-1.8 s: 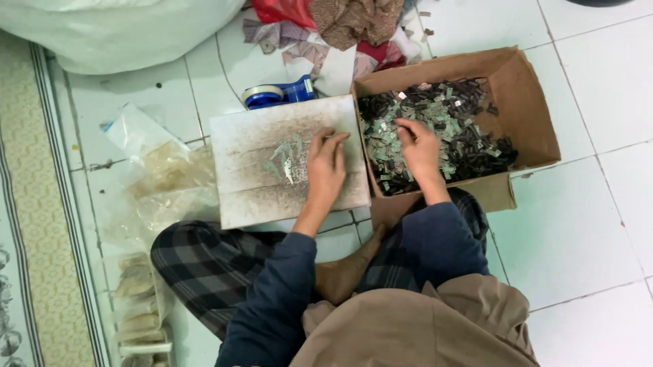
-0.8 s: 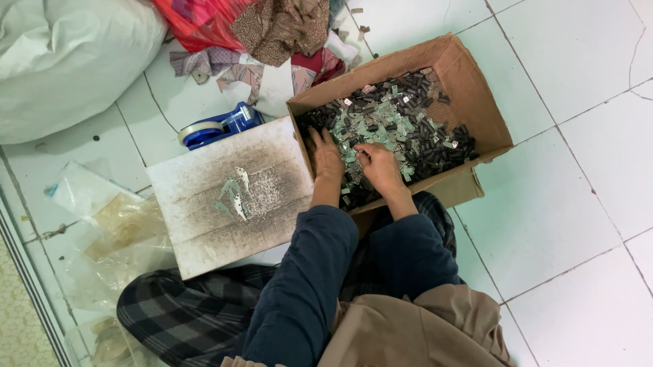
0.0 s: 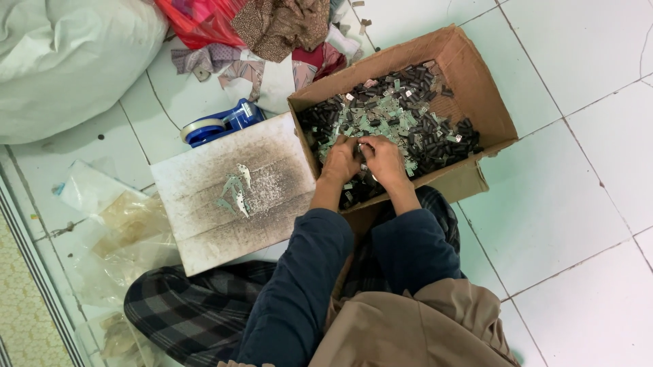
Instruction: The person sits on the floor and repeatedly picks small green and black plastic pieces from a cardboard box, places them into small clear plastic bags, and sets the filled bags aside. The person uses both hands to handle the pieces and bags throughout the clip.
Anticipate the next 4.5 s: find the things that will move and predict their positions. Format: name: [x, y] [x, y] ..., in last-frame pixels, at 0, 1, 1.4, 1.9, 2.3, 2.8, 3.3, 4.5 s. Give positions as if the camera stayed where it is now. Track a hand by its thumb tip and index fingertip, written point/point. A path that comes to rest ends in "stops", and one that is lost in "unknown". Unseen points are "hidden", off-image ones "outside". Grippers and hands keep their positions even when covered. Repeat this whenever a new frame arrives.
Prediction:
left hand: [355, 156]/[360, 142] [355, 159]/[360, 149] [370, 152]/[364, 145] [308, 172]/[316, 163] [207, 212]/[196, 193] [331, 162]/[342, 150] [339, 160]/[335, 154] [343, 142]/[343, 130]
right hand: [364, 145]/[362, 140] [384, 142]/[380, 132] [379, 137]/[378, 129] [343, 147]/[346, 143] [249, 189]/[243, 177] [397, 132]/[396, 126] [374, 149]/[370, 147] [366, 164]/[357, 159]

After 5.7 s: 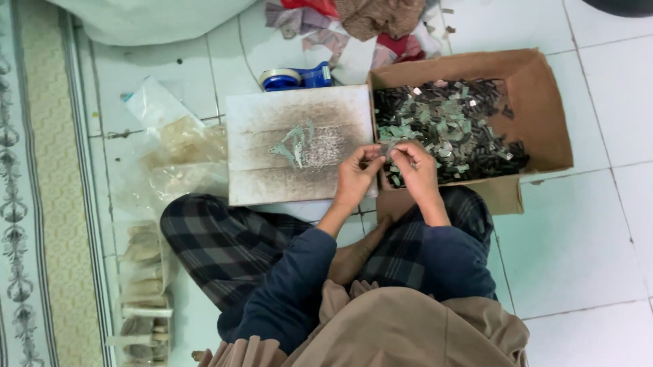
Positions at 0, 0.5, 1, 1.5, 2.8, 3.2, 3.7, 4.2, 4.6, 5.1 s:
small clear plastic bag: [182, 138] [182, 138] [182, 138] [182, 138] [179, 144] [135, 129] [85, 150] [22, 175] [7, 185] [114, 154]
large crumpled clear plastic bag: [187, 177] [187, 177] [187, 177] [187, 177] [187, 177] [187, 177] [176, 172] [208, 210] [148, 217] [148, 217]
left hand: [383, 158]/[379, 146] [282, 167]/[267, 155] [296, 165]/[279, 148] [207, 165]/[202, 155] [178, 143]/[176, 138] [115, 136]/[109, 134] [54, 158]/[55, 160] outside outside [92, 160]/[81, 158]
right hand: [391, 151]/[390, 150] [322, 159]/[315, 153] [323, 160]/[316, 157] [308, 158]/[297, 157] [227, 172]/[220, 166] [232, 175]/[224, 169] [187, 191]/[193, 175] [241, 222]/[241, 223] [157, 215]/[167, 167] [208, 196]/[201, 193]

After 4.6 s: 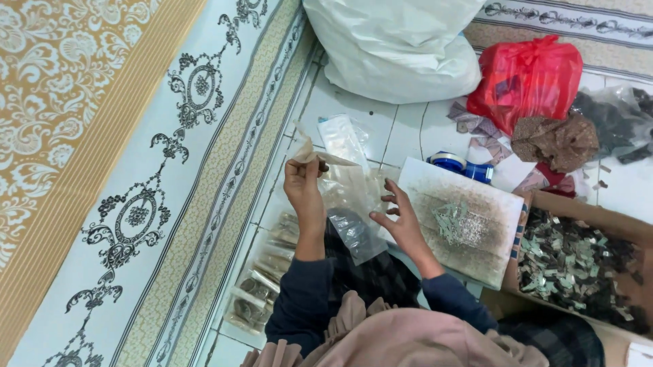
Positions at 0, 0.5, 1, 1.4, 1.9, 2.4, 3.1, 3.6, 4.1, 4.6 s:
small clear plastic bag: [318, 154] [375, 161] [427, 220] [417, 217] [413, 208] [440, 207] [457, 202] [454, 197] [456, 205] [448, 206]
bunch of small green plastic pieces: [450, 218] [450, 218] [450, 218] [450, 218] [447, 216] [470, 214] [471, 214] [449, 216] [455, 217] [450, 213]
left hand: [313, 157]/[311, 161] [371, 162]/[359, 156] [426, 247]/[429, 220] [405, 224]/[411, 210] [405, 224]/[411, 214] [429, 217]/[433, 214] [439, 201]/[444, 197] [435, 200]/[443, 194] [437, 205]/[444, 200] [433, 207]/[436, 203]
right hand: [370, 213]/[386, 183] [394, 214]/[387, 210] [418, 235]/[418, 243] [438, 235]/[438, 237] [445, 224]/[451, 223] [467, 222]/[469, 219] [482, 208]/[482, 199] [445, 230]/[448, 228] [453, 223]/[455, 220] [441, 219]/[445, 212]

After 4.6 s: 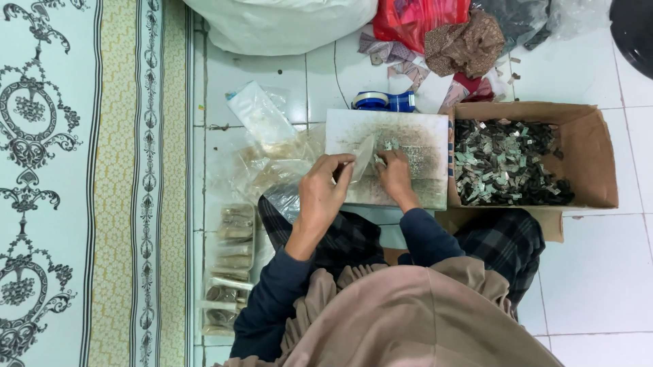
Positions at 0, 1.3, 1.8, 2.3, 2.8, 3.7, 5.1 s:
small clear plastic bag: [361, 158] [379, 162] [383, 166] [372, 160] [371, 160] [368, 159] [371, 167]
left hand: [350, 163]/[352, 157] [358, 156]/[361, 150] [363, 159]/[365, 154] [351, 150]/[354, 146] [351, 151]/[356, 145] [345, 147]/[348, 144] [352, 154]/[357, 149]
right hand: [379, 162]/[381, 154] [388, 146]/[400, 136] [388, 151]/[391, 146] [384, 146]/[387, 135] [373, 164]/[381, 158] [386, 139]/[384, 131] [365, 162]/[370, 155]

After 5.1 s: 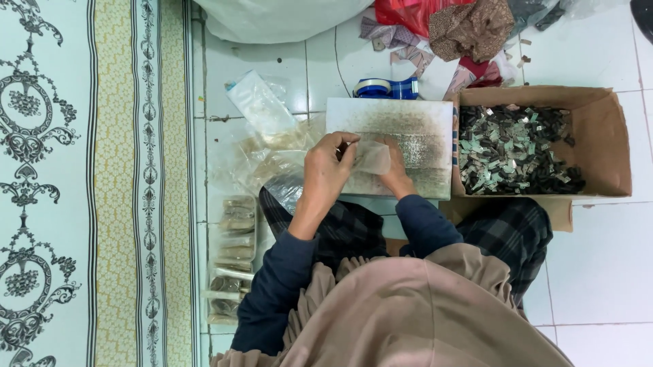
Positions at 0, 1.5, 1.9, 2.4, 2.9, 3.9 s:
small clear plastic bag: [370, 157] [350, 130] [358, 129] [370, 157] stops
bunch of small green plastic pieces: hidden [349, 157] [360, 168] [372, 180] stops
left hand: [351, 144]/[356, 139] [311, 129]/[318, 119] [313, 144]/[318, 134] [363, 188]/[373, 176] [357, 170]/[356, 166] [369, 182]/[365, 180]
right hand: [367, 151]/[373, 145] [364, 117]/[364, 113] [378, 128]/[375, 119] [397, 185]/[387, 173] [386, 167]/[397, 152] [382, 179]/[381, 178]

